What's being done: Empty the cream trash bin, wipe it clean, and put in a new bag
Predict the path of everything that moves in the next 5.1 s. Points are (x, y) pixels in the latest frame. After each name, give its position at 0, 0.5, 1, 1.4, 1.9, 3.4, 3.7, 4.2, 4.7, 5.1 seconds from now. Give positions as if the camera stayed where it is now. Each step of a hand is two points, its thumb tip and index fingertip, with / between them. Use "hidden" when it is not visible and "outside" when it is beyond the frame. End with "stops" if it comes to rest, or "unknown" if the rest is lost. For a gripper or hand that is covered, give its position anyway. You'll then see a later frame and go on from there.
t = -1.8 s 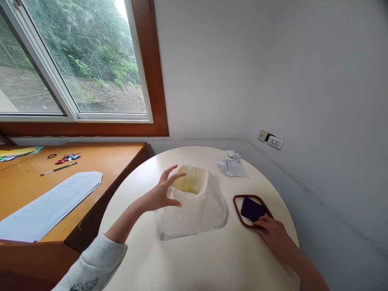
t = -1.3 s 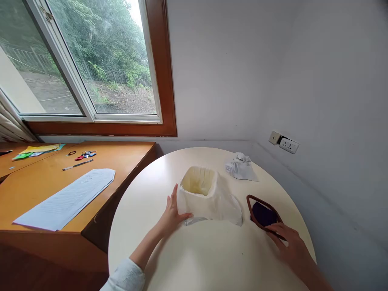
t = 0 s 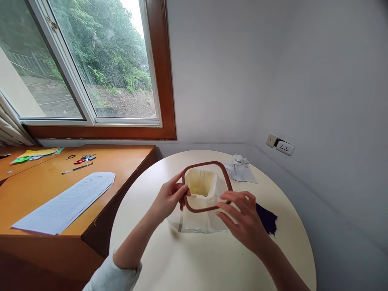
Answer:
cream trash bin: (199, 197) (199, 197) (199, 197) (199, 197) (198, 195) (212, 210) stops
translucent white bin liner: (202, 209) (202, 209) (202, 209) (202, 209) (206, 206) (215, 228) stops
brown bin rim: (207, 187) (199, 177) (198, 205) (209, 182) (215, 176) (241, 164) (228, 164) (216, 188) (214, 194) (214, 193)
left hand: (190, 184)/(190, 169) (183, 173)/(186, 164) (194, 174)/(201, 175) (189, 169)/(191, 161) (193, 195)/(195, 196) (199, 224)/(202, 197) (204, 233)/(209, 207) (202, 206)/(203, 186) (204, 213)/(204, 210) (204, 213)/(200, 216)
right hand: (222, 210)/(217, 206) (222, 203)/(217, 188) (218, 190)/(213, 177) (226, 179)/(223, 168) (228, 177)/(225, 172) (234, 169)/(228, 169) (228, 167)/(223, 169) (212, 173)/(210, 179) (208, 178)/(201, 181) (208, 177)/(203, 179)

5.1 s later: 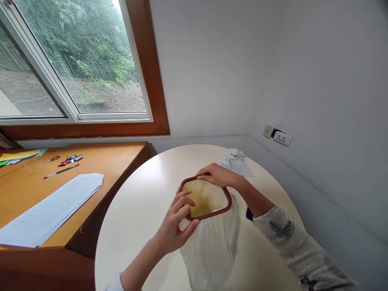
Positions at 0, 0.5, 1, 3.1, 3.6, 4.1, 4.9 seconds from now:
cream trash bin: (206, 212) (206, 212) (205, 212) (201, 199) (230, 193) (256, 188) (258, 191)
translucent white bin liner: (209, 234) (209, 234) (210, 234) (205, 208) (232, 202) (256, 196) (251, 200)
brown bin rim: (206, 197) (206, 197) (204, 197) (201, 186) (232, 181) (259, 177) (261, 178)
dark purple cloth: (250, 214) (250, 214) (250, 214) (258, 210) (257, 218) (255, 227) (260, 236)
left hand: (195, 219)/(190, 224) (194, 218)/(191, 221) (193, 214)/(194, 214) (200, 218)/(179, 192) unknown
right hand: (199, 177)/(194, 179) (202, 174)/(201, 177) (207, 173)/(208, 182) (257, 219)/(254, 209) (260, 228)/(250, 218) (264, 238)/(254, 225) (285, 237)/(274, 231)

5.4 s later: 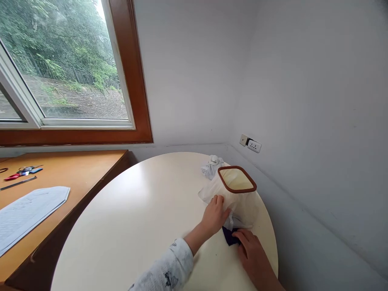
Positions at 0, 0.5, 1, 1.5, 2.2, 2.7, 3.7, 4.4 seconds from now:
dark purple cloth: (232, 235) (240, 240) (243, 244) (234, 241) stops
left hand: (228, 211)/(226, 205) (204, 219)/(203, 215) (143, 229)/(139, 238) (152, 248)/(158, 223) stops
right hand: (244, 245)/(233, 237) (251, 248)/(241, 243) (251, 240)/(243, 232) (180, 236)/(178, 218) unknown

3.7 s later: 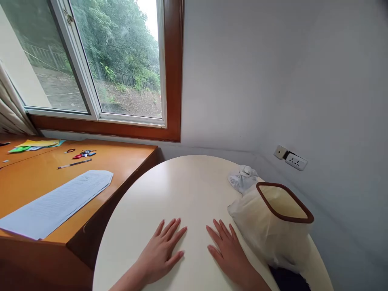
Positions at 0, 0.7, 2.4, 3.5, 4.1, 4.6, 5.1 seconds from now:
cream trash bin: (278, 217) (278, 217) hidden (223, 216) stops
translucent white bin liner: (270, 229) (270, 229) hidden (212, 222) (209, 221) (214, 208) (220, 204)
brown bin rim: (284, 202) (286, 204) (264, 193) (270, 228) (273, 236) stops
right hand: (210, 246)/(207, 227) (273, 213)/(272, 206) (265, 209)/(262, 212) (259, 236)/(260, 243) (236, 209)/(243, 220) (254, 186)/(244, 184) (291, 198)/(280, 199)

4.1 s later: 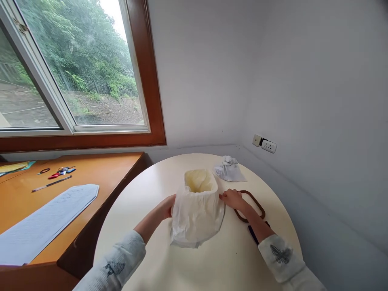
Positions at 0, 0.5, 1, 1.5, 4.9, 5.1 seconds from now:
translucent white bin liner: (198, 209) (199, 195) (200, 190) (197, 182) (144, 219) (135, 218)
right hand: (220, 195)/(227, 202) (230, 171)/(222, 171) (256, 174)/(249, 177) (249, 181)/(250, 175) (232, 170)/(229, 165) (243, 179)/(240, 177)

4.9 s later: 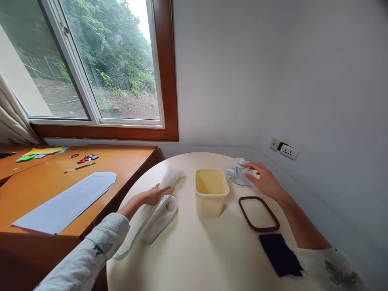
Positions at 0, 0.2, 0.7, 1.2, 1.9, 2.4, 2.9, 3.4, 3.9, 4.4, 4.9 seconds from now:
cream trash bin: (211, 192) (211, 192) (211, 192) (211, 193) (206, 195) (206, 197) (204, 204) (204, 208) stops
knotted white trash bag: (240, 172) (240, 172) (240, 172) (239, 170) (236, 160) (226, 142) (206, 179) (202, 182) (203, 186) (205, 187) (202, 185)
left hand: (164, 198)/(168, 185) (166, 186)/(171, 170) (206, 202)/(205, 186) (204, 202)/(201, 201) (194, 200)/(195, 195) (202, 195)/(196, 175) (201, 196)/(192, 187) (203, 194)/(189, 165) (203, 189)/(199, 170) (200, 170)/(199, 165) (210, 162)/(203, 162)
right hand: (246, 174)/(243, 168) (258, 184)/(254, 181) (252, 179)/(249, 175) (235, 164)/(238, 159) (241, 162)/(235, 159) (235, 145)/(231, 142) (218, 178)/(215, 176) (215, 174)/(220, 168) (214, 178)/(212, 172) (216, 162)/(214, 162) (210, 174)/(214, 168)

